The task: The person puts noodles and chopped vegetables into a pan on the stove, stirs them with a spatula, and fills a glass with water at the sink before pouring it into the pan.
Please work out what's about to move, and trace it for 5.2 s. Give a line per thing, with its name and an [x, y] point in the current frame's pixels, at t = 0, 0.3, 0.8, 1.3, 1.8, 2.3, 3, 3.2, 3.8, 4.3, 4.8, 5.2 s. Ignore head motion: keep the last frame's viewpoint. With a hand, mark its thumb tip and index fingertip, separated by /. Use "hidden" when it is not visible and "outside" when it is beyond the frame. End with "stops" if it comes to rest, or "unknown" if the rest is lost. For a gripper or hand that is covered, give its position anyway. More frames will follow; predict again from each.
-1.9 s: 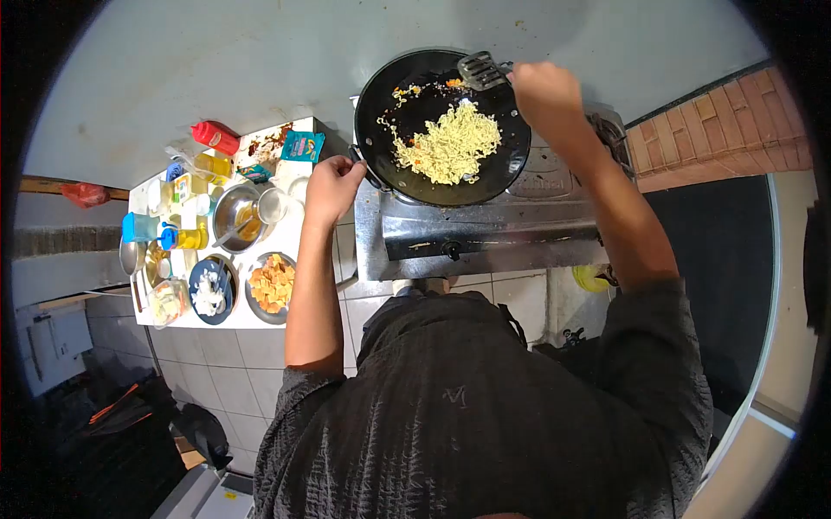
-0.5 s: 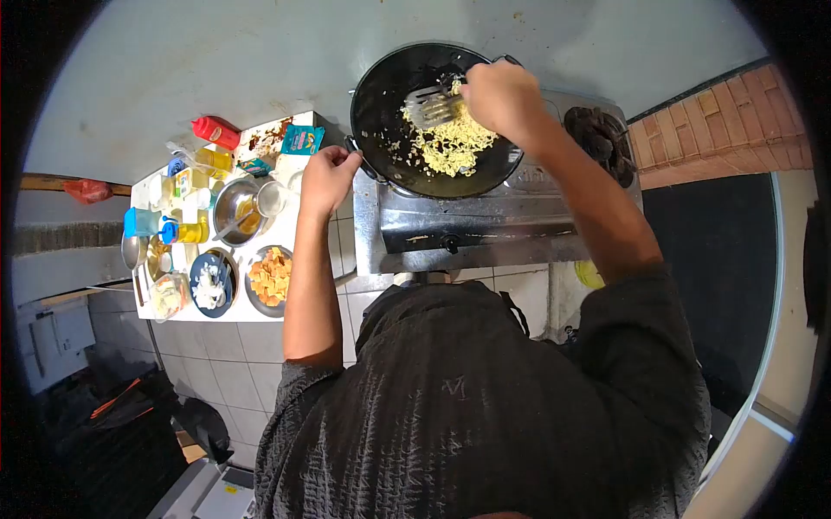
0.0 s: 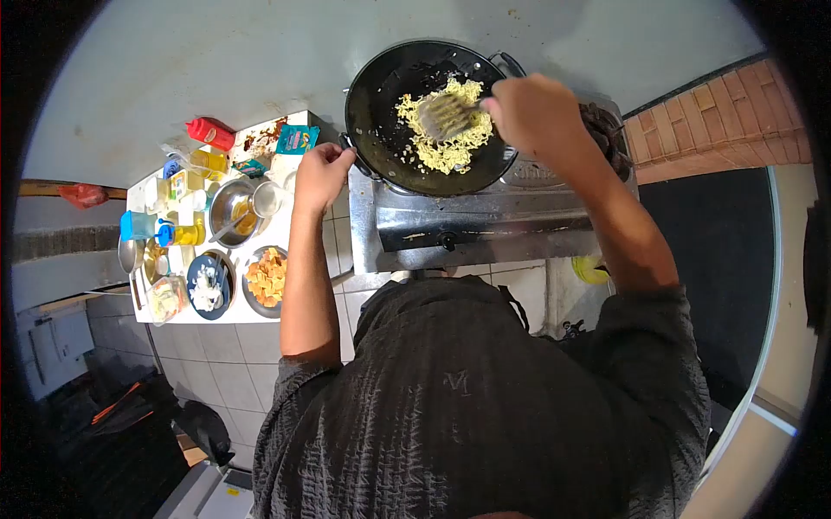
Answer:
slotted metal spatula: [457, 114] [483, 88] [449, 128] [451, 124] [457, 125] [469, 124] [459, 136] [455, 142] stops
oil squeeze bottle with blue cap: [182, 235] [182, 235] [182, 235] [182, 235] [182, 235] [182, 235] [182, 235] [182, 235] [177, 234] [150, 235] [256, 132] [388, 96]
left hand: [352, 151]/[346, 165] [351, 152]/[344, 166] [351, 151]/[345, 165] [350, 148]/[344, 162] [350, 149]/[344, 165] [352, 152]/[344, 167] [340, 160]/[337, 175] [264, 197]/[263, 200] [181, 230]/[168, 249] [156, 226]/[144, 229] [282, 120]/[263, 79] [420, 96]/[403, 51]
right hand: [485, 103]/[503, 109] [513, 91]/[516, 88] [478, 114]/[494, 114] [484, 103]/[495, 104] [501, 115]/[503, 114] [514, 117]/[515, 117] [499, 162]/[513, 144] [485, 189]/[502, 172] [380, 191]/[387, 164] [379, 221]/[400, 182] [527, 205]/[550, 180] [597, 218]/[613, 200]

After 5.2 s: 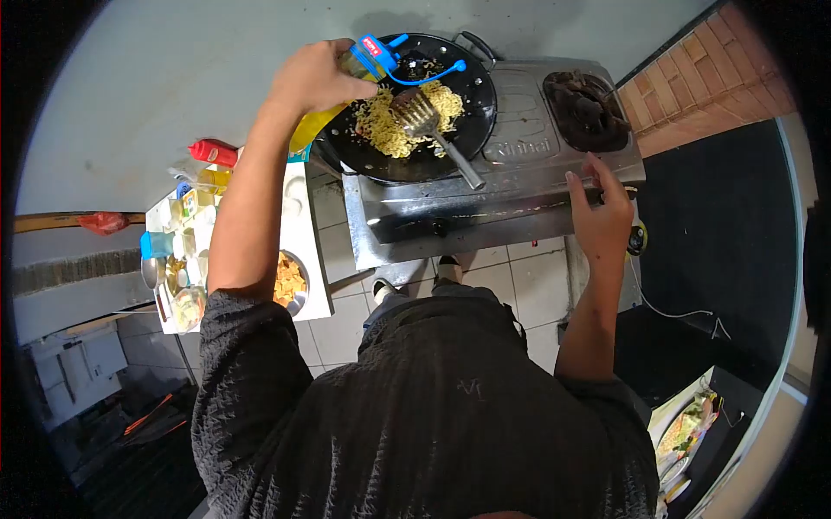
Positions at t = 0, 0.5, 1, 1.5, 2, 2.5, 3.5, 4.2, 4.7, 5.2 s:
oil squeeze bottle with blue cap: [335, 93] [365, 78] [294, 115] [282, 124] [301, 94] [338, 76] [226, 177] [182, 252] [197, 244] [199, 245]
left hand: [367, 88]/[350, 50] [396, 81]/[377, 41] [320, 117]/[301, 77] [306, 114]/[288, 83] [332, 83]/[308, 56] [371, 70]/[349, 35] [232, 155]/[222, 143] [179, 243]/[172, 248] [195, 240]/[188, 242] [201, 244]/[192, 244]
right hand: [575, 180]/[591, 158] [590, 180]/[605, 162] [552, 161]/[563, 142] [537, 155]/[546, 134] [560, 166]/[571, 147] [571, 179]/[583, 162] [461, 151]/[471, 132] [346, 239]/[366, 244] [443, 222]/[428, 229] [434, 230]/[426, 245]

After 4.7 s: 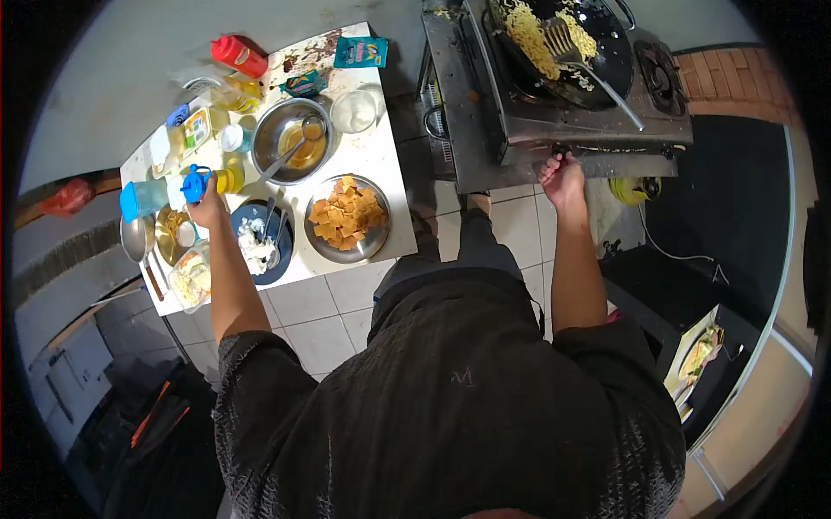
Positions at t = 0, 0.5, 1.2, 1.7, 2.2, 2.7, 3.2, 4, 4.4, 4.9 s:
slotted metal spatula: [584, 67] [584, 67] [609, 45] [594, 31] [599, 21] outside [567, 21] [615, 39] [589, 22] [579, 30]
left hand: [212, 173]/[200, 179] [221, 179]/[204, 182] [531, 46]/[514, 65] [526, 51]/[510, 65] [526, 48]/[504, 55] [525, 43]/[503, 51] [521, 42]/[502, 54] [527, 43]/[502, 51] [530, 42]/[505, 52] [526, 48]/[504, 59]
right hand: [567, 151]/[558, 156] [558, 157]/[551, 171] [660, 55]/[667, 55] [643, 37]/[647, 35] [649, 25]/[650, 28] outside [639, 18]/[633, 8] [648, 42]/[658, 50] [637, 44]/[641, 45] [635, 60]/[633, 60]

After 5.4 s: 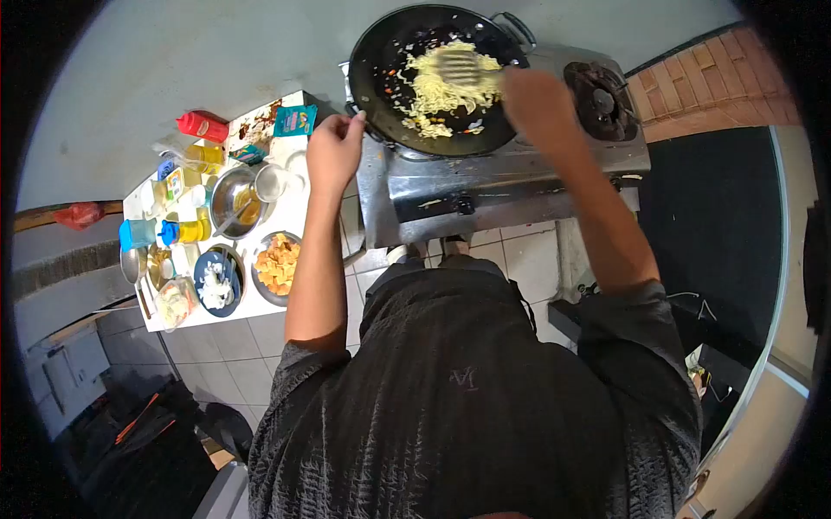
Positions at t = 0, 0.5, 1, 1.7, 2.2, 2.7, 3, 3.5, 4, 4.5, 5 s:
slotted metal spatula: [473, 71] [468, 71] [475, 28] [474, 62] [432, 92] [474, 89] [468, 83] [497, 67] [531, 73] [530, 85] hidden
left hand: [361, 116]/[353, 127] [364, 115]/[353, 126] [366, 118]/[353, 127] [363, 124]/[352, 133] [366, 120]/[351, 129] [363, 116]/[349, 127] [365, 120]/[352, 130] [472, 216]/[454, 231] [476, 210]/[464, 225] [478, 212]/[458, 221] [459, 235]/[435, 237]
right hand: [509, 89]/[515, 89] [514, 64]/[510, 64] [510, 26]/[507, 24] [518, 58]/[525, 57] [476, 118]/[472, 110] [518, 112]/[513, 99] [513, 110]/[508, 99] [528, 80]/[537, 76] [565, 86]/[568, 76] [574, 95]/[579, 91] [547, 155]/[555, 145]

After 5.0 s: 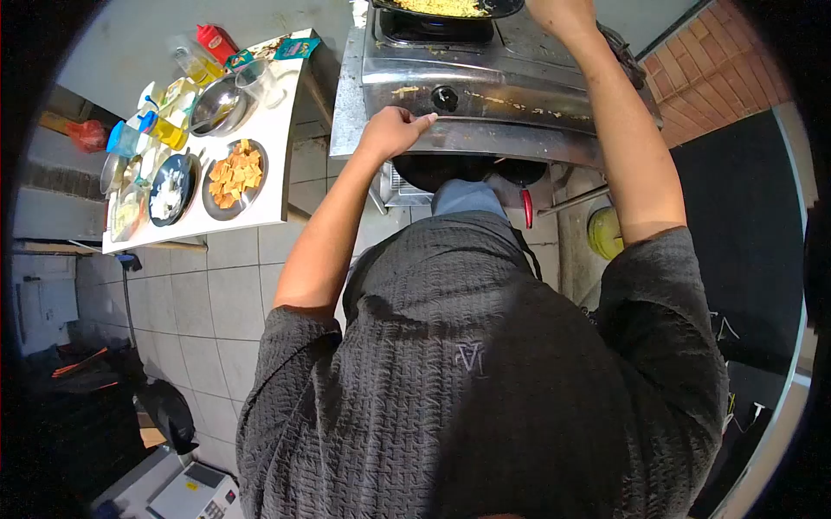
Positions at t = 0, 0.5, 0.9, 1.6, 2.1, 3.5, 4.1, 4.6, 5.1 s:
black wok: [445, 6] [445, 6] [445, 6] [445, 6] [445, 6] outside outside outside outside
left hand: [435, 119]/[407, 132] [455, 98]/[429, 117] [453, 100]/[434, 111] [453, 100]/[434, 111] [442, 101]/[420, 120] outside outside [301, 20]/[302, 46] [186, 122]/[194, 141]

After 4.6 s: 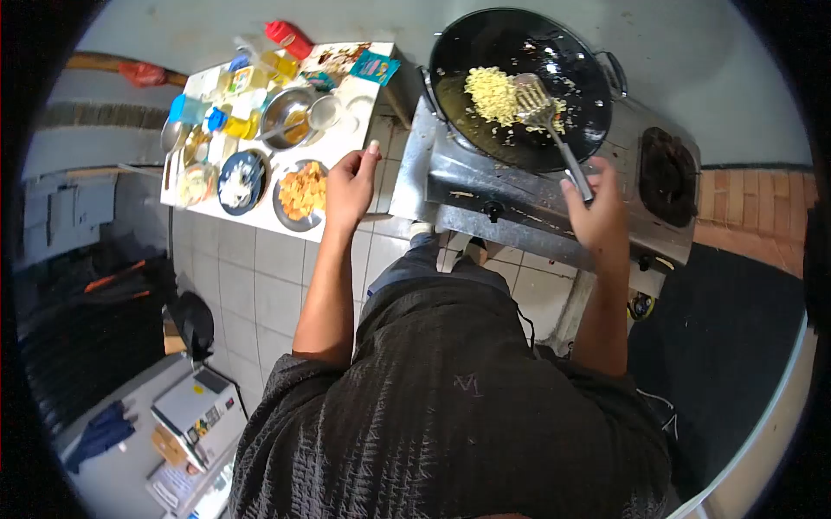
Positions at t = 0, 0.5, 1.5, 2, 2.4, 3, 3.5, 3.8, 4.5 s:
pale cabbage wedge: hidden [196, 186] [196, 186] [196, 186] [184, 186] [171, 187] [171, 187] [171, 187] hidden
handful of shredded cabbage: hidden [185, 190] [185, 190] [185, 190] [185, 190] [184, 192] [192, 191] [179, 186] [154, 171]
left hand: [374, 147]/[374, 161] [267, 198]/[276, 210] [190, 218]/[199, 225] [170, 226]/[179, 232] [154, 220]/[160, 224] [155, 237]/[160, 239] [158, 236]/[163, 238] [157, 233]/[161, 235] [139, 172]/[156, 172]
right hand: [569, 184]/[591, 167] [478, 155]/[488, 147] [354, 113]/[359, 106] [233, 135]/[233, 117] [167, 191]/[167, 178] [179, 199]/[175, 182] [186, 192]/[184, 182] [171, 189]/[175, 179] [139, 174]/[150, 169]

